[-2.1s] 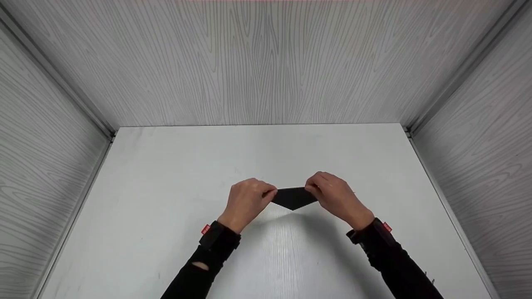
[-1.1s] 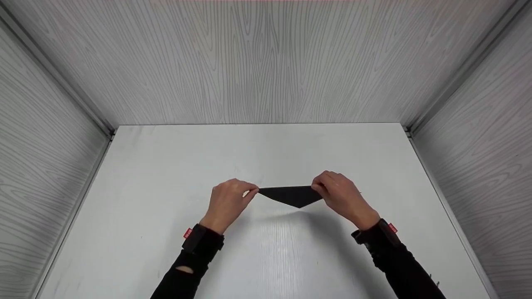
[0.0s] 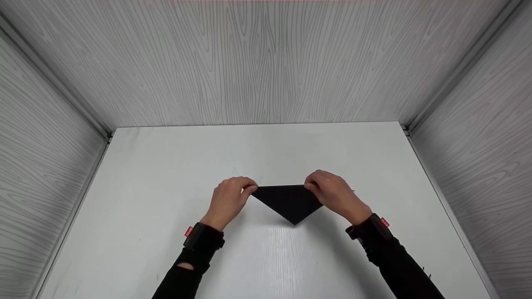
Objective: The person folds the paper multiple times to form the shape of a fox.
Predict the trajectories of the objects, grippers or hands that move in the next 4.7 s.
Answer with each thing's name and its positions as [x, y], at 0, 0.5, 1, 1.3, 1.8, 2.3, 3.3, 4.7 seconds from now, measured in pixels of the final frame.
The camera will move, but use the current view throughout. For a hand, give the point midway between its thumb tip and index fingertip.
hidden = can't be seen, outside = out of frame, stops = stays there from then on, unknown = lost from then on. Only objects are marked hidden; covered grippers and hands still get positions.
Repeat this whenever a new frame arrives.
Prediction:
black origami paper: [293, 201] [283, 201] stops
left hand: [253, 184] [243, 184] [242, 188] [244, 190] [259, 201] [267, 207] stops
right hand: [303, 182] [310, 183] [309, 184] [308, 187] [307, 187] [307, 186] [289, 209] [289, 217]

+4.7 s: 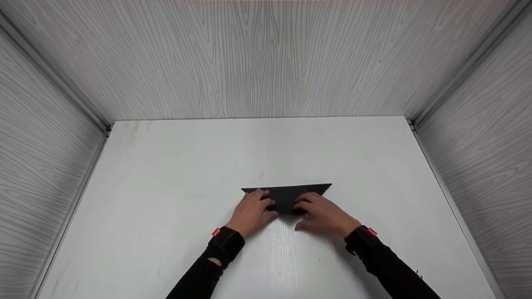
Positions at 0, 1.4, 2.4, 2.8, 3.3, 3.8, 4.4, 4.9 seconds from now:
right hand: [291, 213] [292, 192] [294, 191] [294, 191] [294, 191] [294, 190] [287, 197] [286, 200]

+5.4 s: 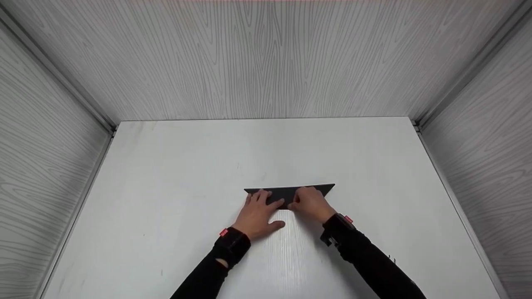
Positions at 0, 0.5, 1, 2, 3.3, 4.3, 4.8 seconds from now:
left hand: [280, 207] [280, 207] [282, 208] [283, 208] [283, 201] [271, 204] [265, 204]
right hand: [288, 203] [304, 204] [310, 203] [297, 204] stops

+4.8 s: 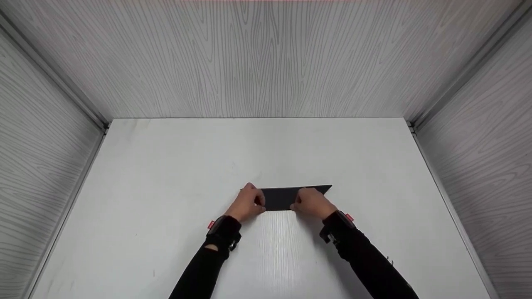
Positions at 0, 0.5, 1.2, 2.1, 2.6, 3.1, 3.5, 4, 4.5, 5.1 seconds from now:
left hand: [260, 204] [265, 203] [264, 203] [265, 203] [264, 202] [272, 198] [263, 203] stops
right hand: [293, 205] [293, 205] [282, 204] [312, 204] [288, 201] [288, 203] [287, 203] [287, 205] [313, 204] [305, 199]

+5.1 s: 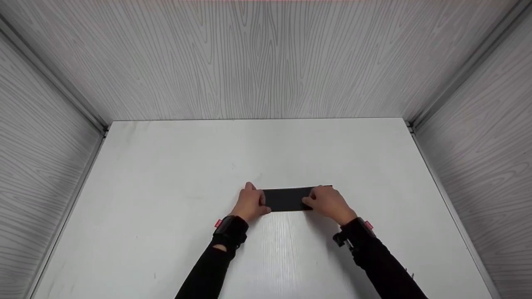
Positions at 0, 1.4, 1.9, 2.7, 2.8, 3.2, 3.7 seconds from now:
black origami paper: [287, 199] [288, 199] [287, 198] [281, 195] [280, 195] [278, 196] [274, 191]
left hand: [263, 205] [278, 203] [279, 203] [275, 193] [275, 191] [273, 196] [273, 188]
right hand: [305, 200] [304, 203] [309, 198] [310, 198] [309, 198] [310, 199] [294, 200]

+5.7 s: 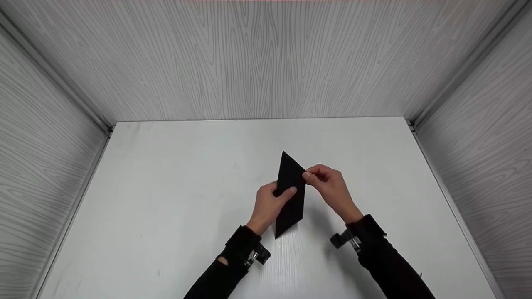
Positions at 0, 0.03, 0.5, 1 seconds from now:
left hand: [292, 186] [292, 185] [288, 181] [281, 176]
right hand: [300, 172] [300, 172] [295, 176] [292, 187]

